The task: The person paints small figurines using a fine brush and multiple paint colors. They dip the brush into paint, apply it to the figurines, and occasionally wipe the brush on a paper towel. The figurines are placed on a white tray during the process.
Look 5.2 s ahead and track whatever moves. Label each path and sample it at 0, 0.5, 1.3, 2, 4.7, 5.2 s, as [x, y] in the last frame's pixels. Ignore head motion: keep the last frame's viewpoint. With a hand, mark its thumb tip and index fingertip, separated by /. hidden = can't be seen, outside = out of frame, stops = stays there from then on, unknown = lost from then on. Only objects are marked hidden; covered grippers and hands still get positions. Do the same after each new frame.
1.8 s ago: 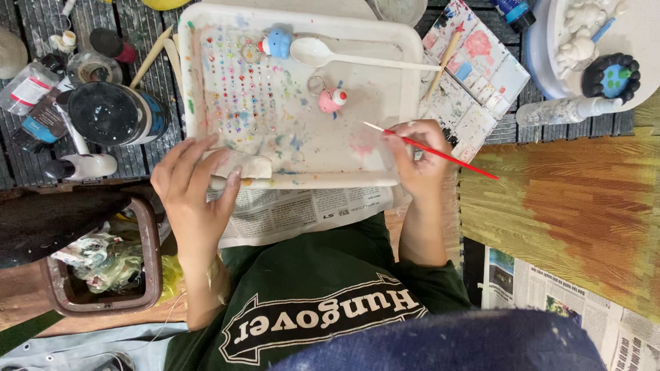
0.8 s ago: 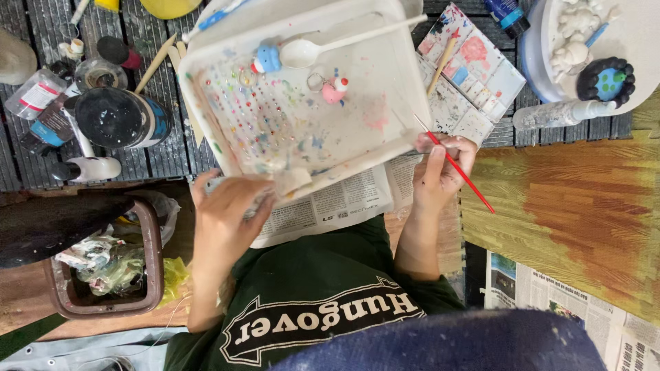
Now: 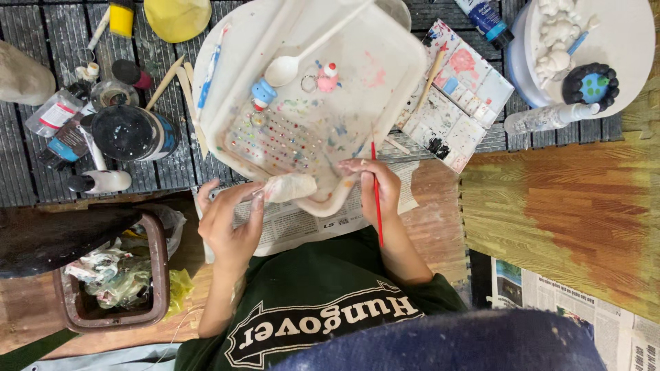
white paint-stained tray: [315, 93] [301, 111] [299, 118] [298, 118] [272, 109] [273, 125]
red fine paintbrush: [376, 194] [414, 184] [445, 165] [363, 185] outside hidden
folded white paper towel: [288, 188] [276, 188] [261, 182] [302, 170] [247, 173] [247, 173]
blue figurine keychain: [263, 94] [263, 94] [263, 94] [263, 94] [263, 94] [246, 83]
left hand: [259, 193]/[254, 188] [249, 194]/[242, 185] [236, 190]/[223, 187] [293, 194]/[281, 181] [251, 137]/[236, 99] [254, 100]/[256, 75]
right hand: [366, 169]/[357, 167] [404, 171]/[394, 150] [443, 149]/[427, 140] [326, 182]/[355, 173] outside [413, 124]/[433, 96]

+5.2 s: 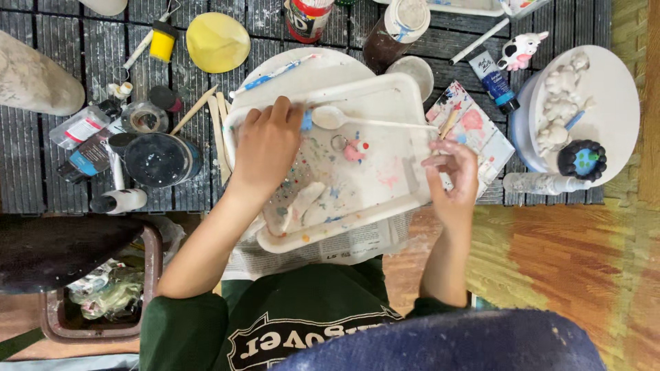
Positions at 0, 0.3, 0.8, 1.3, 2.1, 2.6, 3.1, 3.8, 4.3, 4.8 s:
white paint-stained tray: [330, 163] [330, 163] [330, 163] [330, 163] [332, 148] [323, 147] stops
blue figurine keychain: [305, 120] [297, 125] [316, 173] [325, 193] [355, 188] [348, 183] stops
left hand: [290, 129]/[296, 107] [289, 144]/[291, 113] [314, 189]/[311, 158] [324, 206]/[325, 177] [323, 199]/[349, 173] [271, 192]/[268, 186] [241, 176]/[243, 171] outside outside outside
right hand: [429, 164]/[450, 143] [415, 179]/[429, 162] [336, 206]/[347, 191] [399, 191]/[411, 175] [402, 204]/[409, 195] [427, 172]/[434, 174] [486, 119]/[489, 114] [422, 99]/[419, 92] [427, 111]/[426, 102] [412, 124]/[415, 113]

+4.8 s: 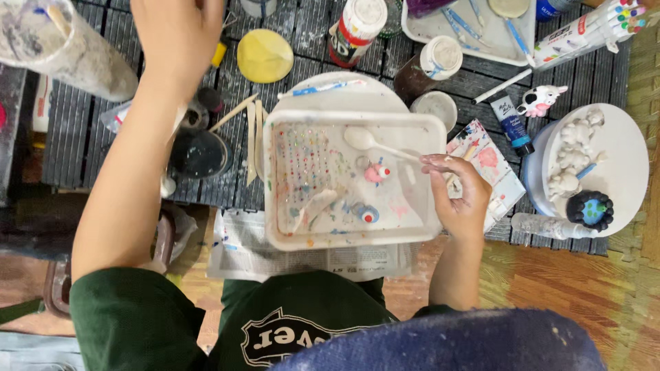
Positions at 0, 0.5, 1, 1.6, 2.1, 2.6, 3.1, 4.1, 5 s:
folded white paper towel: [316, 209] [316, 209] [314, 196] [316, 196] [316, 195] [317, 194] [319, 196] [319, 200] [318, 204]
blue flat paintbrush: hidden [320, 237] [365, 241] [355, 255] [351, 244] [344, 250] [341, 250] [370, 241] [363, 248]
left hand: outside/[205, 3] [302, 247]/[322, 231] [302, 225]/[299, 213] [303, 218]/[297, 213] [303, 219]/[298, 213] [303, 215]/[298, 212] [304, 218]/[298, 213] [301, 221]/[297, 209] [313, 231]/[290, 214]
right hand: [434, 170]/[438, 161] [314, 223]/[312, 216] [362, 239]/[365, 232] [352, 249]/[355, 249] [345, 238]/[357, 243] [341, 246]/[349, 249] [335, 249]/[345, 250] [387, 237]/[380, 240] [380, 246]/[373, 246]

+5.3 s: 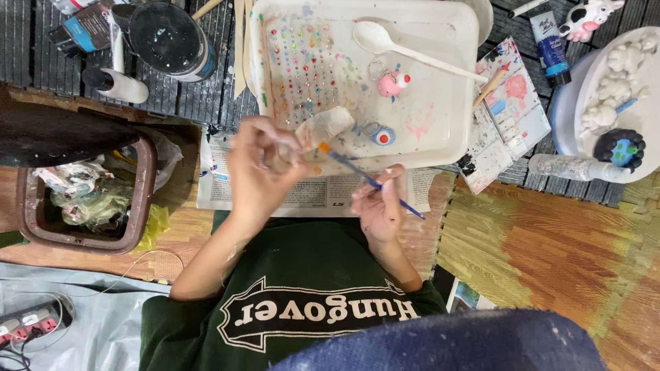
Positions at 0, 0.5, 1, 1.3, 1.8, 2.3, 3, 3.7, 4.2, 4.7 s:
white paint-stained tray: [363, 82] [363, 82] [363, 82] [363, 82] [363, 82] [363, 82] [363, 82] [386, 80] [366, 72] [351, 71]
folded white paper towel: [324, 127] [324, 127] [324, 127] [324, 127] [324, 127] [325, 124] [272, 46] [282, 56] stops
blue flat paintbrush: [371, 181] [375, 183] [371, 193] [369, 196] [381, 191] [387, 185] [442, 172] [447, 183] [526, 193] [505, 160]
left hand: [296, 149]/[273, 133] [319, 168]/[290, 144] [322, 165]/[293, 141] [318, 163]/[290, 138] [288, 146]/[262, 132] [310, 150]/[302, 142] [252, 87]/[247, 64] [321, 161]/[322, 156] [293, 170]/[302, 155] [284, 165]/[290, 152]
right hand: [390, 180]/[383, 179] [398, 180]/[388, 179] [391, 196]/[386, 191] [387, 201]/[385, 195] [399, 195]/[395, 188] [400, 190]/[400, 184] [454, 177]/[450, 177] [458, 187]/[454, 185] [526, 186]/[521, 186] [497, 151]/[497, 156]

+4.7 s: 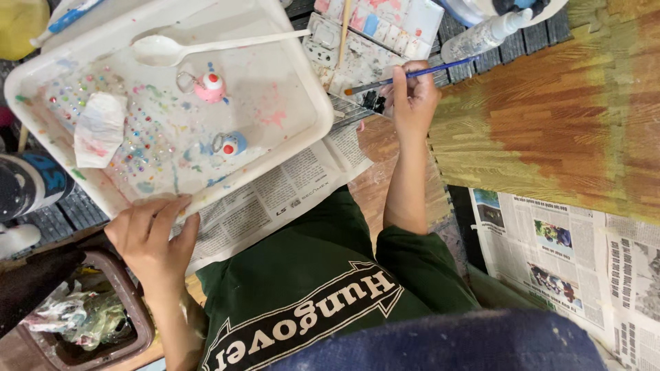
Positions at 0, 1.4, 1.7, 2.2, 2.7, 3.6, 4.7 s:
white paint-stained tray: [173, 100] [139, 119] stops
blue flat paintbrush: [410, 75] [421, 88] [421, 89] stops
left hand: [192, 215]/[182, 204] [226, 165]/[219, 146] [221, 164]/[217, 154] [217, 168]/[208, 150] [225, 171]/[210, 173] [220, 166]/[198, 150] [236, 162]/[227, 149]
right hand: [398, 71]/[401, 75] [414, 79]/[413, 84] stops

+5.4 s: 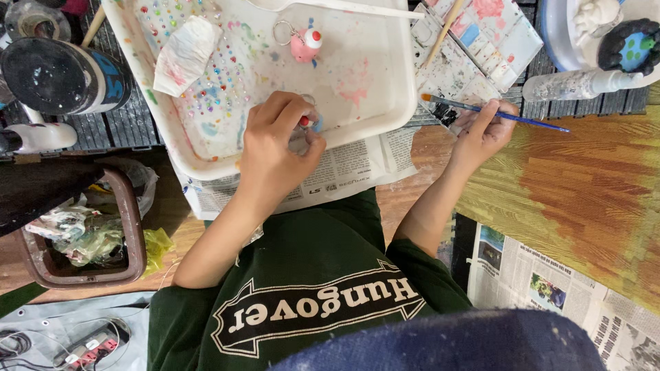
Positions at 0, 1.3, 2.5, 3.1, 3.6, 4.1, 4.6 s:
white paint-stained tray: [263, 65] [263, 65] [282, 62] [272, 54] [273, 53] [272, 53] [257, 54]
blue flat paintbrush: [495, 113] [496, 104] [512, 99] [500, 41] [452, 34] [448, 31] [446, 23]
left hand: [310, 134]/[311, 120] [303, 139]/[305, 118] [249, 116]/[249, 106] [277, 123]/[271, 110] [276, 124]/[269, 108] [275, 125]/[269, 108] [246, 119]/[236, 107]
right hand: [494, 104]/[489, 108] [499, 93]/[498, 97] [524, 93]/[525, 92] [511, 22]/[506, 21] outside [452, 8]/outside [482, 2]/outside

